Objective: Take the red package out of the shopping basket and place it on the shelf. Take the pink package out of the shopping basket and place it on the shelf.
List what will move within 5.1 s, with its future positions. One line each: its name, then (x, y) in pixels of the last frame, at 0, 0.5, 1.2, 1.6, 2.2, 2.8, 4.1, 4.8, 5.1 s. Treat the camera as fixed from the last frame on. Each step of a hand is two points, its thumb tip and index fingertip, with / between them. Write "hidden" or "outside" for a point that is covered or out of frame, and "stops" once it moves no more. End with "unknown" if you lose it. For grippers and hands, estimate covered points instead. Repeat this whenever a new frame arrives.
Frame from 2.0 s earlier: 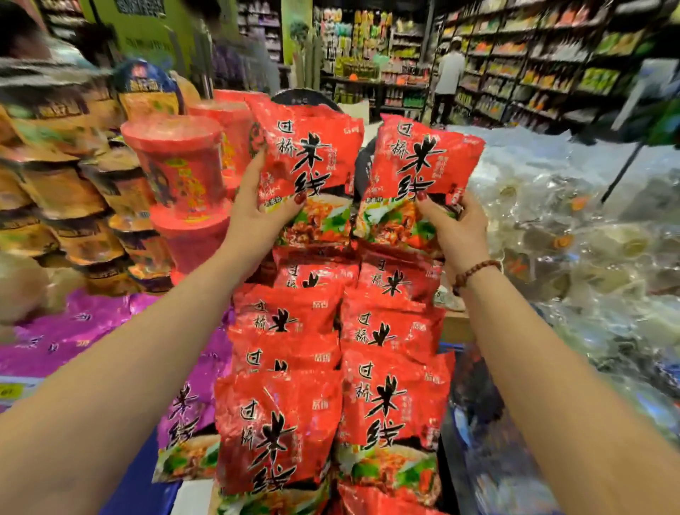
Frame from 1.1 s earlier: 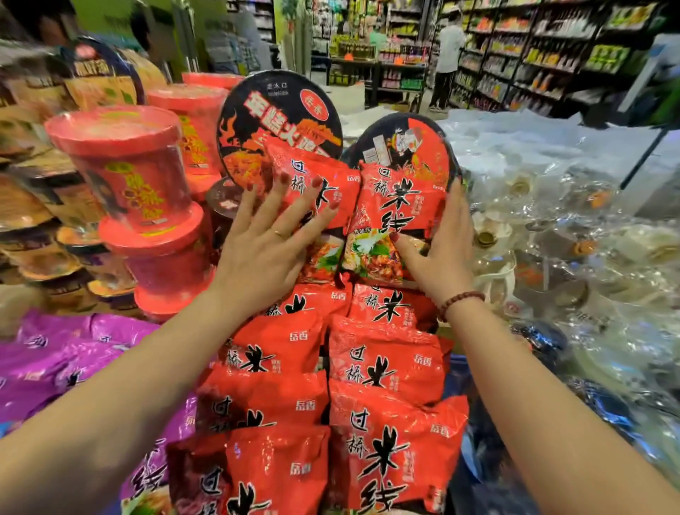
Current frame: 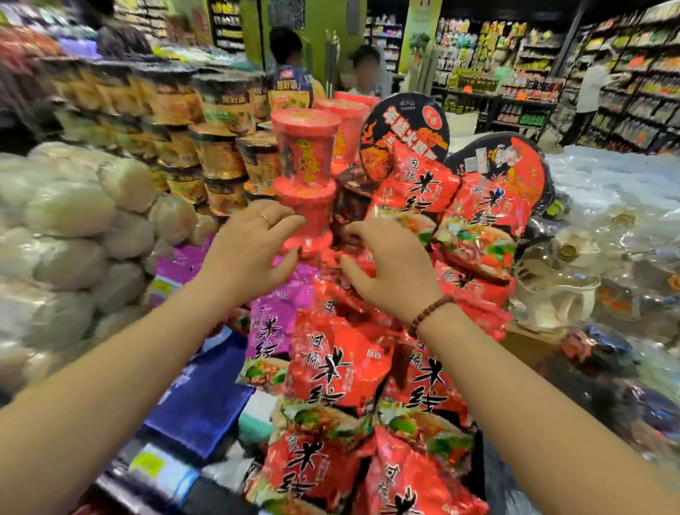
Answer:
red rice noodle packet: hidden outside outside outside outside outside (192, 436) (393, 226) (407, 214)
red rice noodle packet: hidden outside outside outside outside outside (328, 429) (483, 264) (486, 241)
left hand: (295, 249)/(296, 224) outside outside outside outside outside (201, 512)/(175, 400) (396, 271)/(394, 190) (412, 239)/(412, 180)
right hand: (344, 257)/(347, 236) (109, 454)/(122, 412) outside outside outside outside (302, 485)/(326, 400) (467, 290)/(511, 230) (473, 263)/(505, 209)

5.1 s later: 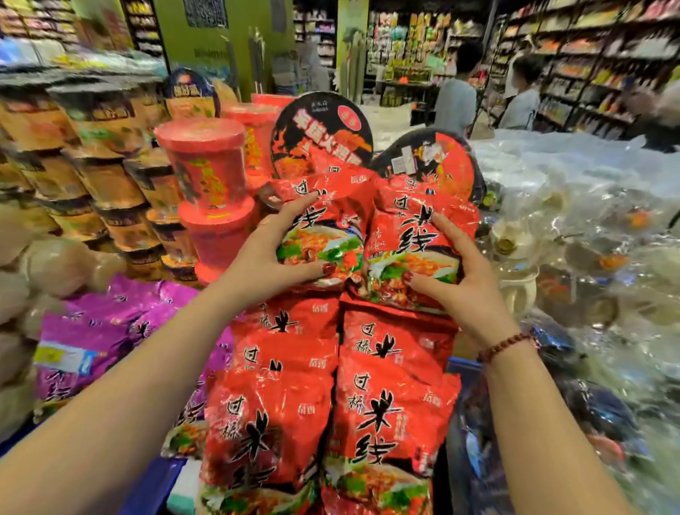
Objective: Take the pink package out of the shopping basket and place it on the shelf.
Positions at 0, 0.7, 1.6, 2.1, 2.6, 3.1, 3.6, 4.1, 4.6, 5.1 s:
red rice noodle packet: (322, 234) (327, 254) (319, 260) stops
red rice noodle packet: (416, 246) (402, 264) (406, 257) (406, 257) hidden hidden hidden hidden hidden hidden
left hand: (327, 266)/(319, 195) (339, 273)/(331, 214) (298, 288)/(303, 255) outside outside outside outside outside outside outside
right hand: (401, 280)/(426, 215) (375, 300)/(403, 228) (370, 294)/(378, 245) (83, 496)/(85, 438) outside outside outside outside outside outside

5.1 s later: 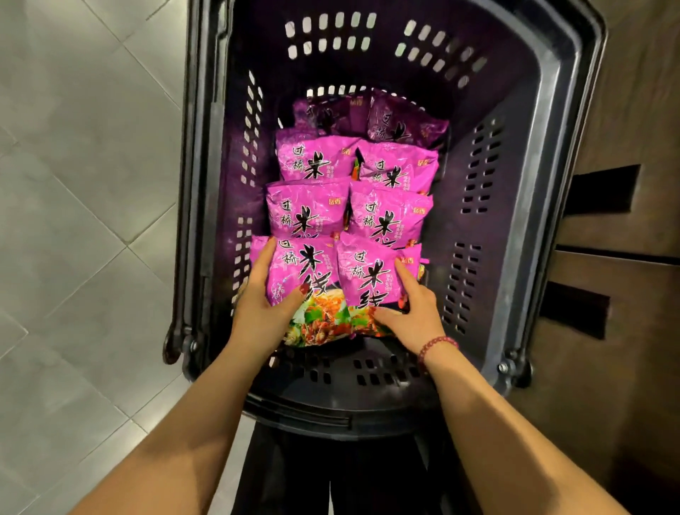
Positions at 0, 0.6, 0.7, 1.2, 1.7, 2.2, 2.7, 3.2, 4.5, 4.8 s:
pink rice noodle packet: (377, 285) (385, 286) (399, 282) hidden hidden hidden hidden hidden hidden hidden
right hand: (369, 313)/(393, 260) (378, 306)/(400, 253) (388, 304)/(419, 245) unknown

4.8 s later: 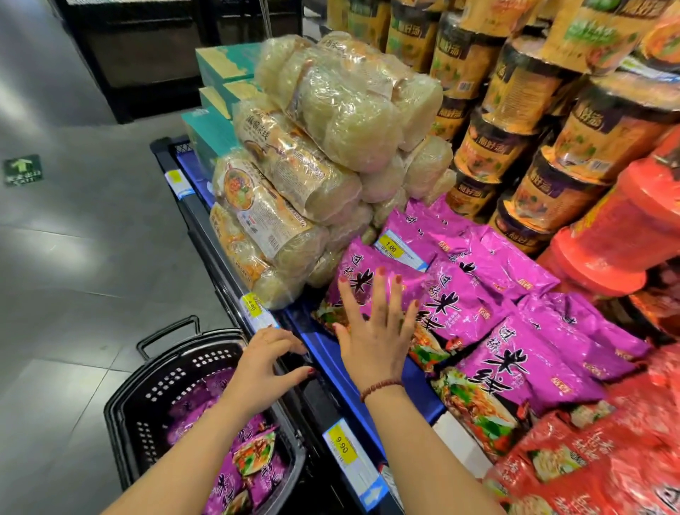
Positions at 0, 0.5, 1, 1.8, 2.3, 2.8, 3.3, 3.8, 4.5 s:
pink rice noodle packet: (363, 292) (366, 279) (357, 276) stops
pink rice noodle packet: hidden hidden hidden (160, 454) (194, 455) (200, 455) (195, 445) (108, 454) (227, 367)
pink rice noodle packet: hidden hidden hidden (207, 428) (239, 423) (244, 424) (241, 419) (192, 427) (333, 383)
left hand: (313, 368)/(307, 355) (310, 370)/(307, 352) (201, 385)/(207, 356) (163, 483)/(137, 464) (213, 460)/(184, 454) (213, 457)/(183, 449) (201, 453)/(184, 434) (106, 456)/(87, 420) (221, 400)/(210, 306)
right hand: (338, 327)/(348, 277) (335, 303)/(335, 260) (238, 351)/(258, 311) (211, 444)/(213, 409) (245, 440)/(245, 411) (241, 440)/(241, 409) (234, 430)/(233, 403) (179, 443)/(182, 398) (328, 390)/(339, 347)

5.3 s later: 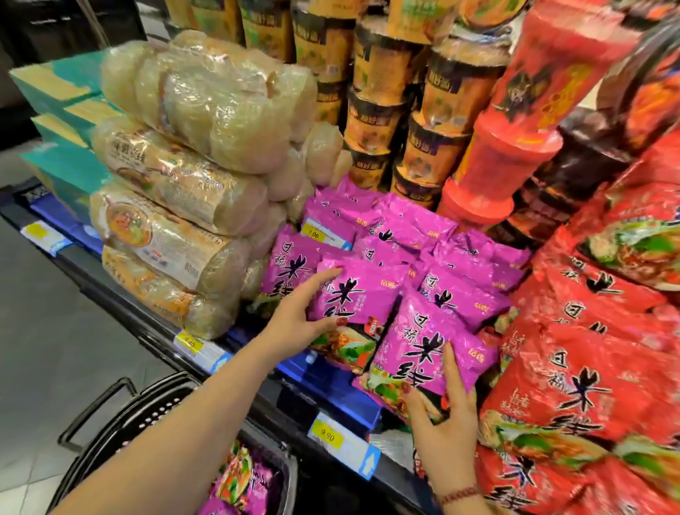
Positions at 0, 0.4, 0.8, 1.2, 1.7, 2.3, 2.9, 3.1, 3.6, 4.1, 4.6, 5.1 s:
pink rice noodle packet: (353, 310) (359, 312) (350, 305) (348, 305) (355, 291) stops
pink rice noodle packet: (425, 356) (424, 356) (415, 340) (416, 337) (430, 329) stops
pink rice noodle packet: outside outside outside outside outside outside outside outside outside outside outside (101, 443)
pink rice noodle packet: (242, 480) (242, 480) (242, 480) (242, 480) (242, 480) (242, 480) (242, 480) (242, 480) (247, 485) (227, 481) (152, 484) (224, 420)
left hand: (339, 321)/(342, 270) (342, 322)/(354, 271) (337, 319)/(347, 276) (353, 354)/(367, 295) (320, 354)/(334, 309) outside outside outside outside outside outside (131, 480)/(62, 433)
right hand: (407, 388)/(448, 345) (409, 391)/(444, 345) (397, 372)/(429, 327) (380, 359)/(405, 319) (376, 363)/(394, 329) outside/(158, 484) (220, 505)/(207, 476) (237, 497)/(227, 467) (252, 502)/(238, 468) (228, 501)/(219, 464) (158, 512)/(148, 454) (218, 459)/(230, 383)

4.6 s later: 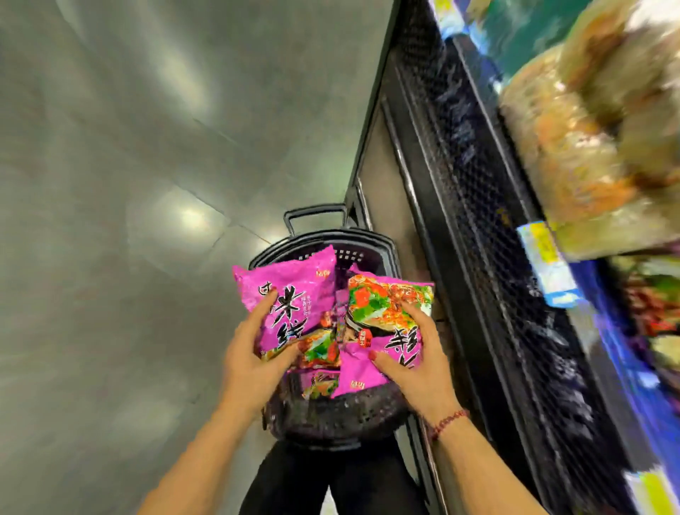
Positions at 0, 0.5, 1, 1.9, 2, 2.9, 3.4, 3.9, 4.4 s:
pink rice noodle packet: (294, 308) (496, 297) outside outside outside outside stops
pink rice noodle packet: (382, 331) (635, 399) outside outside outside outside outside outside outside
left hand: (306, 348)/(280, 291) (463, 348)/(498, 259) (678, 320)/outside (614, 373)/outside (593, 362)/outside outside outside outside (647, 431)/outside
right hand: (374, 357)/(397, 306) (589, 429)/outside outside outside outside outside outside outside outside

